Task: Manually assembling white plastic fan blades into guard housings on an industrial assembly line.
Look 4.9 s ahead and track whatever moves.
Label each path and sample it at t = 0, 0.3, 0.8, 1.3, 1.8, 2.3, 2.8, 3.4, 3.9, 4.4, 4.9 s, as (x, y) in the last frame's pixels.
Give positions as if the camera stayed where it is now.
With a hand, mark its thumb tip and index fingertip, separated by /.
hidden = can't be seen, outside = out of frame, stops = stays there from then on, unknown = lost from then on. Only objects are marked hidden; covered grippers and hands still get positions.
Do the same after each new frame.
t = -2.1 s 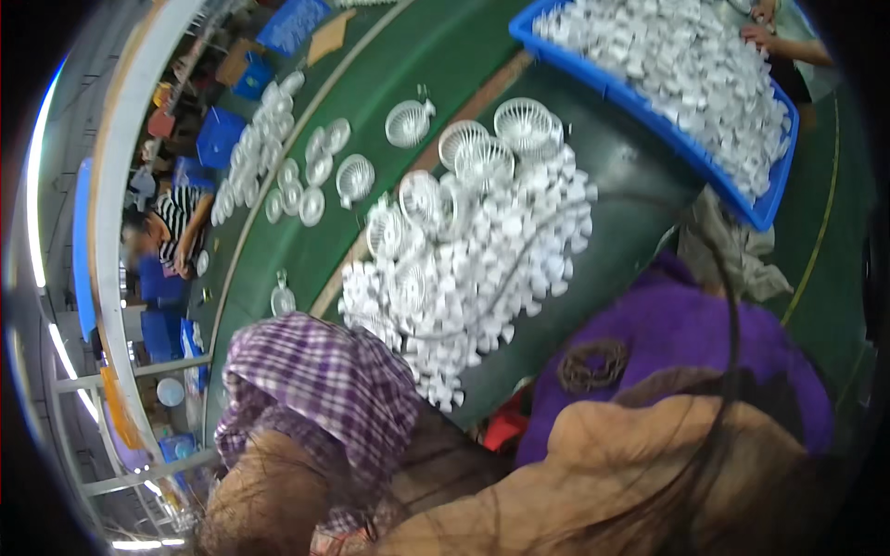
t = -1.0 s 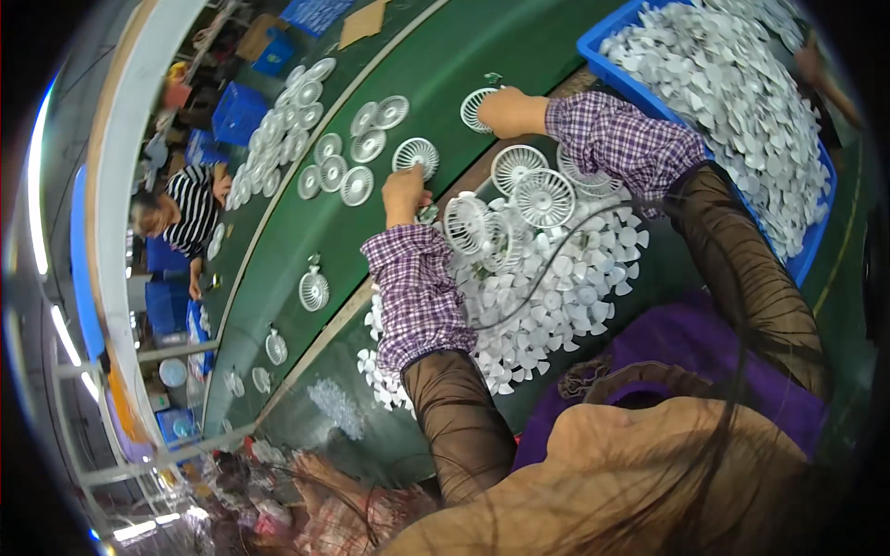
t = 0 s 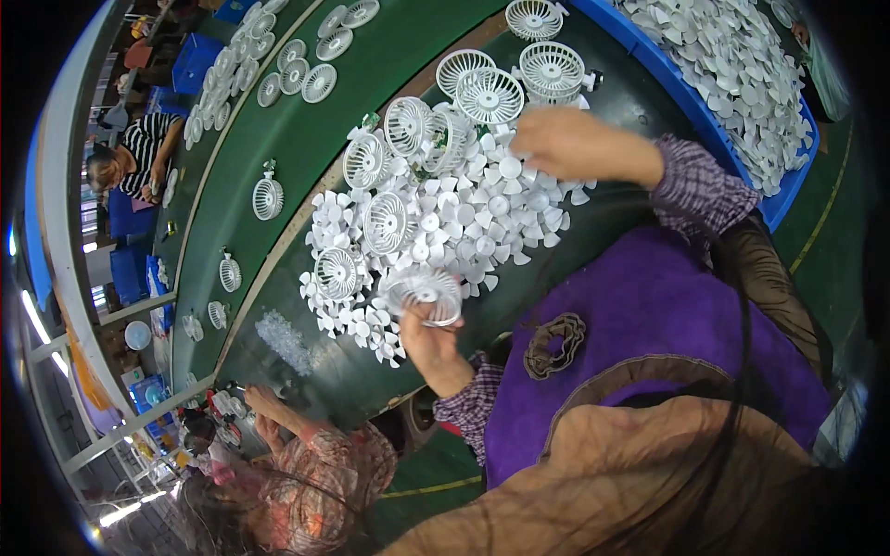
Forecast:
white fan guard housing: (424, 296) (439, 235) (455, 189) (477, 194) (466, 184) (445, 148) (462, 5) stops
white fan guard housing: (366, 160) (366, 160) (366, 160) (366, 160) (366, 160) (366, 160) (366, 160) (331, 255) (407, 286) (415, 248) (425, 235)
white plastic fan blade: hidden (506, 157) (457, 192) (476, 197) (468, 189) (447, 152) (463, 5) hidden hidden hidden hidden
left hand: (422, 303)/(417, 271) (444, 258)/(428, 224) (472, 212)/(455, 191) (474, 199)/(461, 185) (472, 194)/(458, 179) (461, 191)/(454, 174) (347, 163)/(332, 164) (337, 267)/(329, 244) (406, 285)/(401, 266) (412, 250)/(398, 233) (422, 239)/(405, 223)
right hand: (533, 159)/(529, 145) (518, 183)/(513, 169) (483, 203)/(462, 181) (496, 197)/(467, 152) (487, 189)/(461, 151) (454, 133)/(454, 121) (463, 77)/(462, 70) (495, 194)/(493, 187) (516, 165)/(514, 161) (531, 184)/(529, 169) (528, 193)/(532, 177)

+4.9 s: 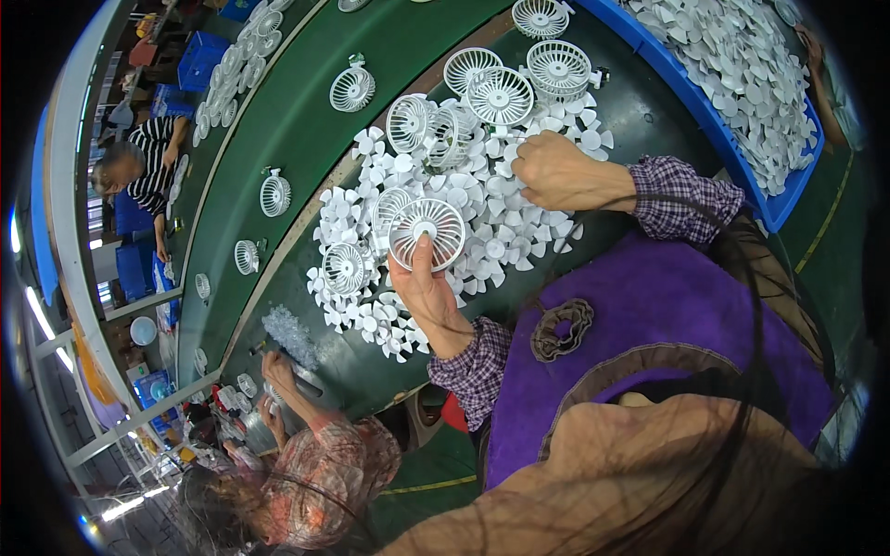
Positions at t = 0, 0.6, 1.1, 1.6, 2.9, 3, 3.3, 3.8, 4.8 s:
white fan guard housing: (427, 235) (463, 199) (473, 208) (435, 28) outside outside outside outside hidden
white fan guard housing: (352, 89) (352, 89) (352, 89) (352, 89) (456, 216) (453, 220) (460, 231) (470, 234) (420, 331)
white plastic fan blade: (516, 167) (464, 202) (473, 210) (434, 28) outside outside outside outside hidden
left hand: (424, 238)/(408, 222) (477, 220)/(453, 191) (468, 210)/(454, 194) (436, 211)/(444, 194) (435, 232)/(433, 211) (434, 236)/(431, 215) (427, 247)/(424, 225) (430, 239)/(427, 222) (419, 307)/(409, 291)
right hand: (531, 190)/(534, 175) (488, 213)/(465, 188) (485, 207)/(472, 176) (453, 28)/(464, 26) (588, 136)/(591, 125) (584, 140)/(591, 130) (575, 130)/(579, 125) (585, 173)/(570, 159) unknown

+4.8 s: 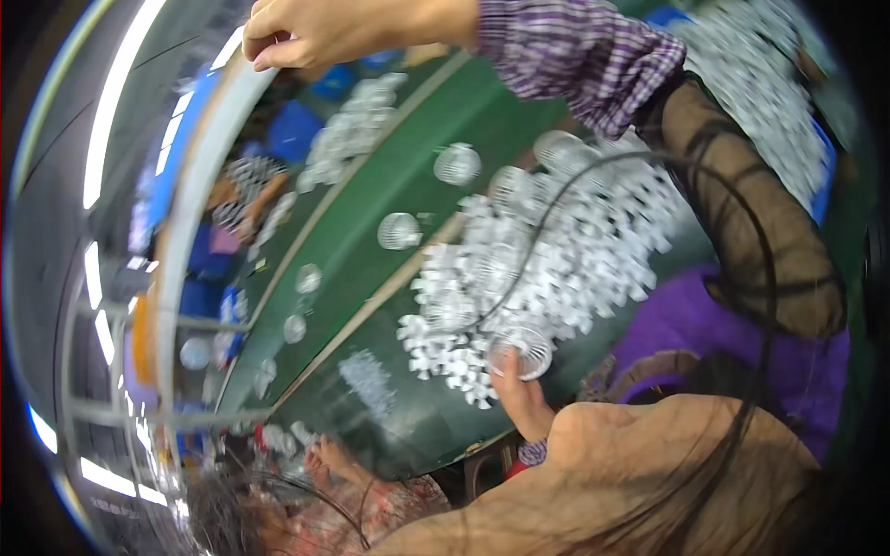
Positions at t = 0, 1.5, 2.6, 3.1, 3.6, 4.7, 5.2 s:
white fan guard housing: (520, 353) (589, 229) (563, 72) (563, 72) (563, 72) hidden hidden
white fan guard housing: (458, 164) (458, 164) (499, 124) (456, 153) (533, 265) (542, 293) (523, 297)
white plastic fan blade: hidden (608, 203) hidden hidden (581, 66) hidden hidden
white plastic fan blade: hidden hidden hidden (645, 224) (662, 210) outside hidden
left hand: (510, 351)/(499, 339) (599, 232)/(588, 223) (485, 132)/(480, 142) (428, 170)/(432, 167) (516, 290)/(504, 269) (532, 299)/(526, 283) (514, 309)/(506, 293)
right hand: (263, 63)/(259, 53) (617, 235)/(607, 213) (614, 124)/(612, 120) (659, 246)/(648, 229) (683, 210)/(668, 203) outside (500, 79)/(499, 77)

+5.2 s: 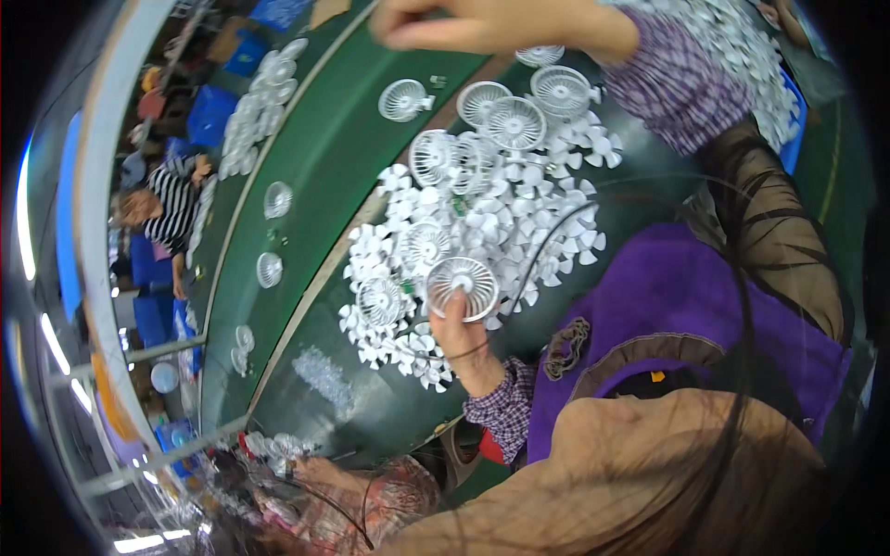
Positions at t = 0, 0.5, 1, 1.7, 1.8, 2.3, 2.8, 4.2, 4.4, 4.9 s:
white fan guard housing: (462, 289) (517, 190) (538, 170) (550, 174) (544, 173) outside outside hidden hidden hidden
white fan guard housing: (403, 100) (403, 100) (403, 100) (403, 100) (403, 100) (403, 100) (401, 42) (534, 159) (523, 167) (521, 182)
stack of white fan guard housings: (560, 92) (560, 92) (560, 92) (560, 92) (560, 92) (560, 92) (567, 95) (654, 104) stops
white plastic fan blade: hidden (610, 152) (598, 141) (541, 188) (533, 190) hidden hidden hidden hidden hidden
white plastic fan blade: hidden hidden hidden hidden hidden hidden hidden (535, 162) (522, 171) (519, 188)
left hand: (456, 293)/(447, 273) (494, 211)/(481, 197) (526, 206)/(506, 168) (539, 196)/(512, 178) (531, 196)/(506, 179) (430, 58)/(425, 69) (385, 88)/(381, 77) (537, 201)/(513, 166) (525, 190)/(505, 173) (519, 203)/(497, 185)
right hand: (400, 39)/(400, 36) (614, 167)/(622, 152) (614, 167)/(604, 137) (560, 190)/(539, 158) (550, 189)/(532, 157) (514, 24)/(514, 24) (597, 122)/(586, 113) (546, 188)/(533, 162) (541, 191)/(526, 168) (533, 188)/(511, 162)

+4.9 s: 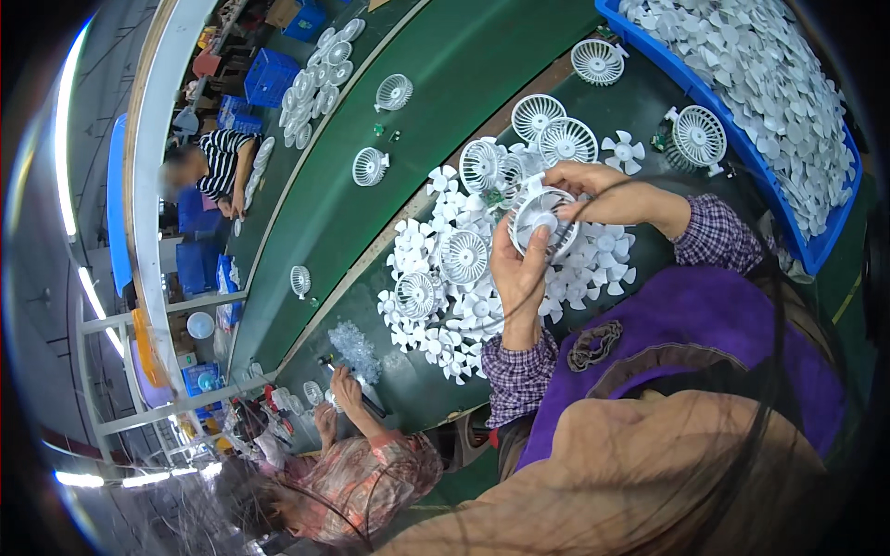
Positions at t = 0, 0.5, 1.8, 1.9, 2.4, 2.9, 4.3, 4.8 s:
white fan guard housing: (542, 222) (483, 128) (497, 28) (497, 28) (497, 28) (450, 136) (469, 210) (469, 210)
white fan guard housing: (394, 92) (394, 92) (394, 92) (394, 92) (474, 43) (445, 208) (522, 211) (519, 224)
white fan guard housing: (369, 167) (369, 167) (369, 167) (428, 71) (426, 66) (412, 203) (399, 218) (399, 218)
white plastic fan blade: (542, 224) (484, 131) (496, 28) (496, 28) (496, 28) (455, 134) hidden hidden
white plastic fan blade: (623, 152) (623, 152) (623, 152) (621, 146) (614, 156) (627, 165) (543, 198) (528, 208)
left hand: (545, 229)/(528, 207) (453, 183)/(442, 179) (400, 116)/(403, 118) (404, 116)/(408, 116) (437, 96)/(432, 98) (405, 231)/(394, 221) (531, 219)/(514, 185) (538, 211)/(519, 191)
right hand: (561, 217)/(544, 186) (496, 127)/(496, 114) (646, 167)/(643, 157) (639, 168)/(630, 150) (629, 181)/(614, 151) (630, 175)/(636, 154) (569, 213)/(555, 184) (548, 218)/(532, 193)

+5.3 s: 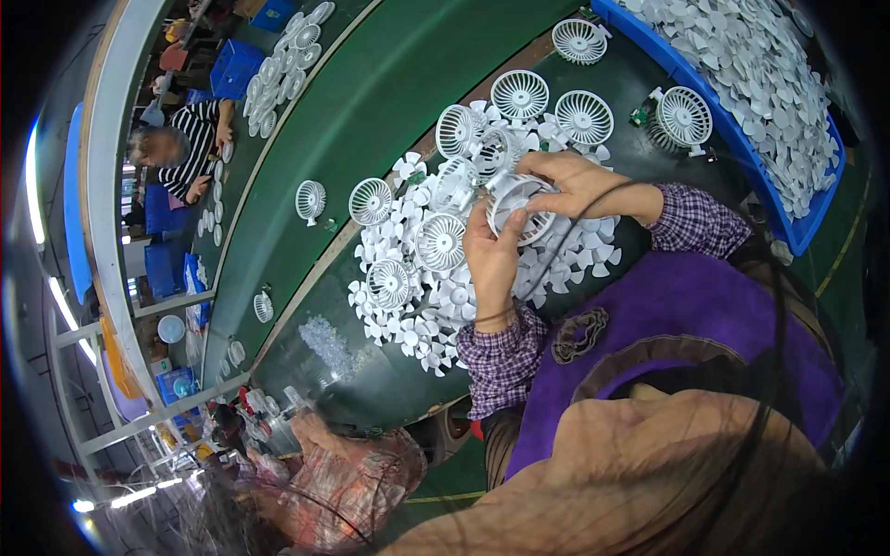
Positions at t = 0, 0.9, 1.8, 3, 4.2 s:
white fan guard housing: (456, 183) (452, 148) (438, 173) (533, 254) (515, 210)
white fan guard housing: (520, 208) (508, 226) (549, 177) (558, 148) hidden
white plastic fan blade: hidden hidden (442, 174) (535, 254) (596, 182)
white plastic fan blade: (520, 210) (515, 222) (546, 177) (550, 149) hidden
left hand: (520, 210)/(504, 191) (442, 177)/(475, 159) (427, 213)/(420, 192) (502, 244)/(511, 214) (458, 233)/(431, 200)
right hand: (532, 209)/(523, 176) (522, 215)/(482, 185) (556, 171)/(536, 150) (552, 139)/(524, 125) (652, 173)/(646, 174)

